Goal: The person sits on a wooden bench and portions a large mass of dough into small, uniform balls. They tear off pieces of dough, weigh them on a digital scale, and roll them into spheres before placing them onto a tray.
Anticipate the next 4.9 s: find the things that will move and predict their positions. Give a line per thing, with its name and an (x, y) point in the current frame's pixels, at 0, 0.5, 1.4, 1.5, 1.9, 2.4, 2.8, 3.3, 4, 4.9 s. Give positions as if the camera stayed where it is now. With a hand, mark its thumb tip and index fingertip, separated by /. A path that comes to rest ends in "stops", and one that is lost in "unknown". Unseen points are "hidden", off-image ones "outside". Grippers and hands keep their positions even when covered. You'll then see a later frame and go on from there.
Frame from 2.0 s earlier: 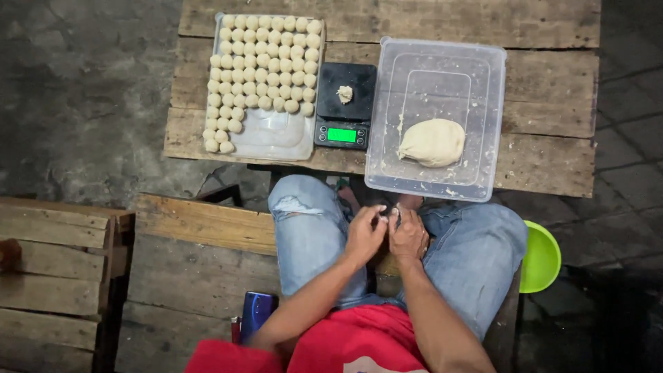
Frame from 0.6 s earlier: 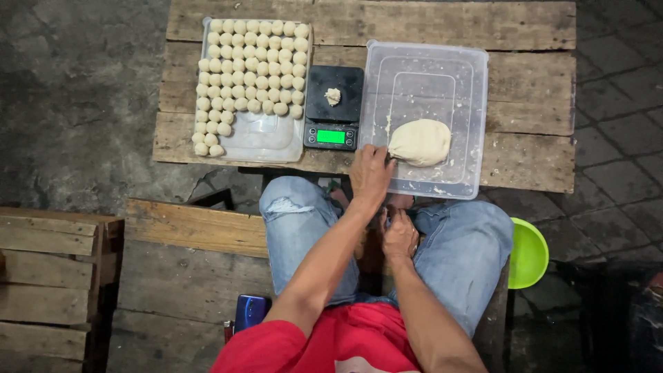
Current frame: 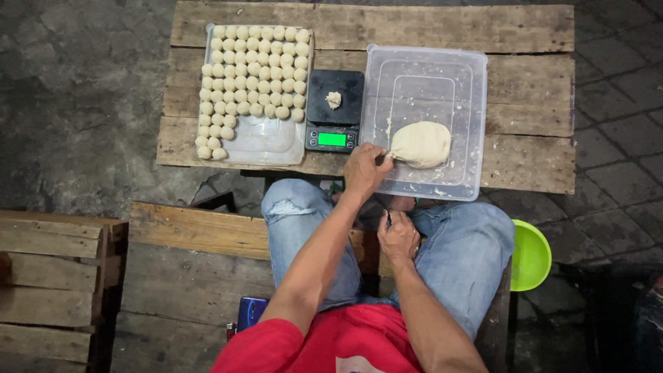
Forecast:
small dough piece rolled into a ball: (334, 100) (334, 100) (334, 100) (334, 100) (334, 100) (334, 100) (334, 100) (334, 100) (336, 98) (400, 228)
left hand: (393, 159)/(385, 155) (388, 160)/(388, 158) (332, 108)/(326, 105) (331, 109)/(326, 104) (358, 171)/(355, 175) (375, 214)/(374, 214) (375, 222)/(375, 218) (347, 201)/(347, 195) (336, 100)/(335, 92) (383, 242)/(366, 209)
right hand: (386, 212)/(390, 219) (386, 213)/(388, 216) (384, 213)/(387, 213) (385, 213)/(387, 213) (386, 213)/(387, 210) (403, 215)/(399, 201) (406, 216)/(405, 203) (404, 228)/(402, 216) (401, 236)/(394, 227) (402, 224)/(397, 210)

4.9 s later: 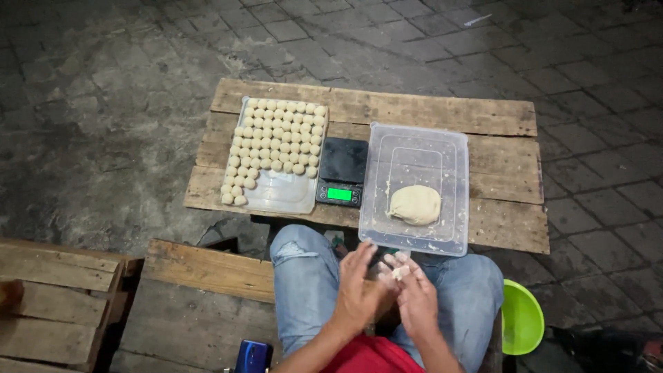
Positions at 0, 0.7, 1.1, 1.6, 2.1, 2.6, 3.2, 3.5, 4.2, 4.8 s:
small dough piece rolled into a ball: (401, 273) hidden hidden hidden hidden hidden (248, 193) (242, 188) (249, 189) (249, 189)
left hand: (388, 280)/(374, 250) (359, 308)/(358, 263) (375, 301)/(389, 281) (340, 252)/(365, 235) (363, 279)/(377, 261) (360, 253)/(374, 250) (256, 198)/(246, 189) (246, 194)/(237, 184) (384, 218)/(380, 199) (396, 208)/(394, 201)
right hand: (403, 268)/(398, 256) (376, 277)/(404, 261) (356, 295)/(354, 256) (337, 319)/(333, 277) (352, 284)/(348, 249) (343, 278)/(337, 243) (393, 275)/(388, 265) (394, 275)/(386, 268) (410, 231)/(426, 200) (405, 213)/(404, 190)

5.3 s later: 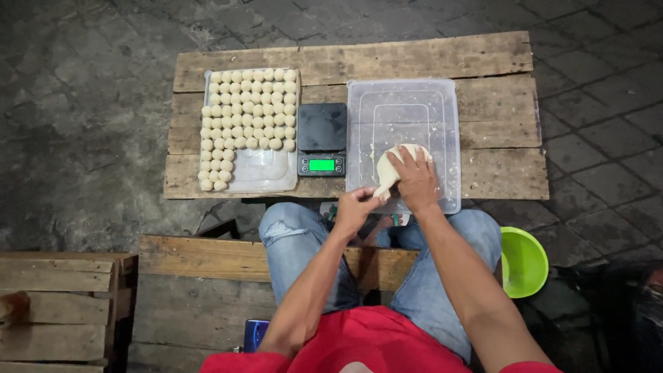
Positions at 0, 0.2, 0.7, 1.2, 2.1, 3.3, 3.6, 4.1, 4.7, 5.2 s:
small dough piece rolled into a ball: (380, 194) (383, 214) (364, 206) (369, 213) (375, 219) (371, 225) (366, 225) (362, 226) (351, 214) (320, 124)
left hand: (384, 198)/(379, 190) (383, 214)/(379, 205) (345, 210)/(359, 204) (365, 236)/(365, 216) (335, 235)/(343, 221) (355, 258)/(358, 236) (363, 238)/(354, 219) (358, 231)/(353, 223) (354, 219)/(345, 204) (322, 131)/(319, 124)
right hand: (405, 176)/(389, 155) (404, 176)/(389, 153) (361, 220)/(372, 199) (369, 219)/(370, 207) (378, 221)/(378, 211) (372, 227)/(376, 218) (372, 229)/(373, 218) (374, 229)/(368, 214) (374, 229)/(376, 215) (382, 241)/(381, 235)

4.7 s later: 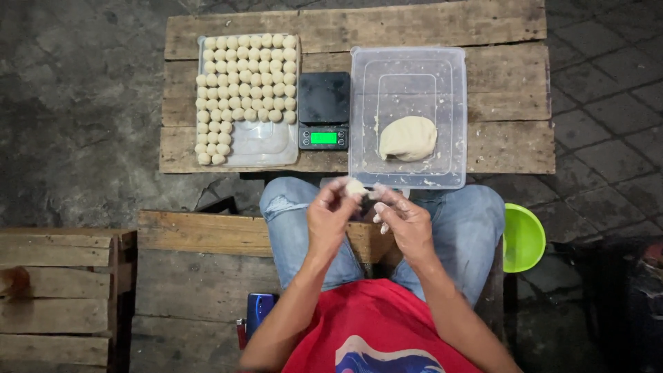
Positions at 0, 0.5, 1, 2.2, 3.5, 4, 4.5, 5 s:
small dough piece rolled into a ball: (355, 190) (321, 97) stops
left hand: (358, 195)/(349, 180) (323, 105)/(320, 97) (322, 113)/(309, 93) (382, 182)/(378, 181) (356, 180)/(353, 177) (318, 99)/(317, 95) (322, 112)/(310, 97) (366, 207)/(363, 213)
right hand: (378, 206)/(380, 192) (383, 219)/(382, 212) (385, 215)/(385, 209) (395, 154)/(396, 145) (373, 194)/(373, 186) (381, 215)/(381, 210) (383, 212)/(383, 207) (386, 208)/(385, 205)

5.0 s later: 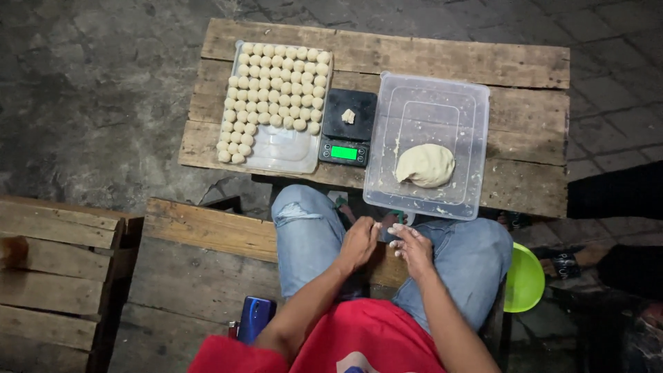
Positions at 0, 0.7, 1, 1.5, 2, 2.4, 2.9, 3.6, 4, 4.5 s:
left hand: (377, 225)/(374, 231) (380, 217)/(376, 214) (401, 191)/(392, 178) (403, 184)/(398, 182) (384, 184)/(383, 180) (346, 119)/(344, 117) (345, 117)/(345, 119) (361, 179)/(357, 189) (383, 226)/(373, 235) (381, 225)/(374, 233)
right hand: (396, 230)/(395, 226) (396, 231)/(396, 228) (397, 231)/(397, 230) (415, 209)/(418, 205) (412, 198)/(427, 183) (404, 217)/(409, 203) (393, 235)/(395, 229) (391, 234)/(389, 234) (396, 227)/(396, 238) (374, 158)/(379, 155)

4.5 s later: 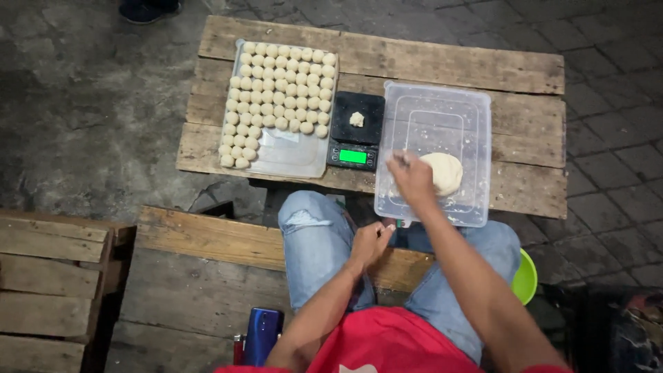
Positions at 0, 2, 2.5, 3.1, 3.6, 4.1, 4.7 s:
small dough piece rolled into a ball: (356, 120) hidden hidden hidden hidden (339, 205) (272, 133)
left hand: (391, 229)/(383, 237) (376, 228)/(406, 218) (346, 216)/(374, 196) (350, 216)/(381, 199) (385, 228)/(398, 228) (346, 201)/(338, 192) (282, 163)/(264, 154)
right hand: (387, 162)/(391, 158) (392, 245)/(394, 209) (360, 276)/(364, 243) (357, 284)/(350, 246) (381, 233)/(381, 192) (414, 237)/(406, 227) (415, 236)/(400, 234)

